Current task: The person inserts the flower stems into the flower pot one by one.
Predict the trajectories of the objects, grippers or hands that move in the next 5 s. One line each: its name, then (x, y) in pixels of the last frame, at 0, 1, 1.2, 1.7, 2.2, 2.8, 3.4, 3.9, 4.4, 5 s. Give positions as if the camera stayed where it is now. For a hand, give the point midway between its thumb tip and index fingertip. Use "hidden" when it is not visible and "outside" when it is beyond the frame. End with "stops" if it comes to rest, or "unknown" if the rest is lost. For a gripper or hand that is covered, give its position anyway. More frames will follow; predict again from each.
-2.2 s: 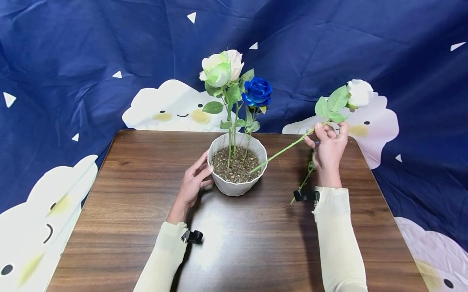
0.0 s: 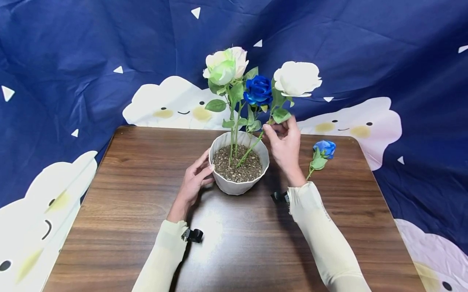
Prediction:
white rose with long stem: (271, 120) (256, 120) (253, 119) (244, 119) (239, 115) (251, 115) (284, 122) stops
right hand: (273, 121) (260, 121) (258, 122) (250, 123) (247, 122) (260, 118) (278, 120) (299, 123) (316, 131) (325, 142)

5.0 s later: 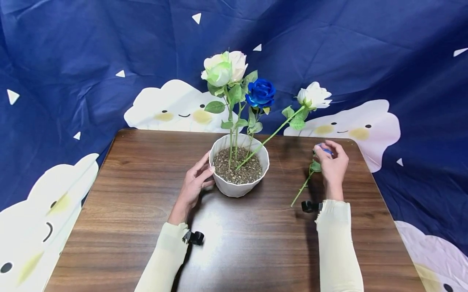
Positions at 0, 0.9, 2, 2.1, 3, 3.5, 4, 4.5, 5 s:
light blue rose with stem: (312, 174) (312, 173) (316, 172) (317, 172) (326, 155) (333, 152) (338, 145) (341, 140) (339, 135)
right hand: (324, 144) (318, 167) (319, 171) (320, 170) (328, 156) (335, 149) (339, 141) (345, 137) (344, 131)

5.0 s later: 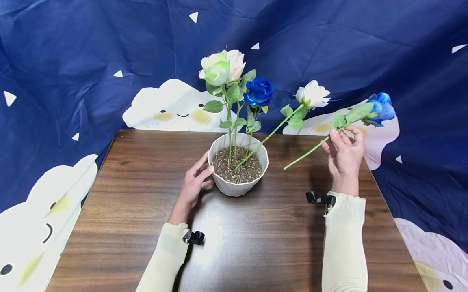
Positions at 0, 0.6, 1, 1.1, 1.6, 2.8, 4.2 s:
light blue rose with stem: (336, 133) (328, 126) (317, 125) (313, 125) (293, 129) (262, 133) hidden
right hand: (343, 129) (335, 123) (325, 122) (321, 121) (299, 126) (263, 133) unknown

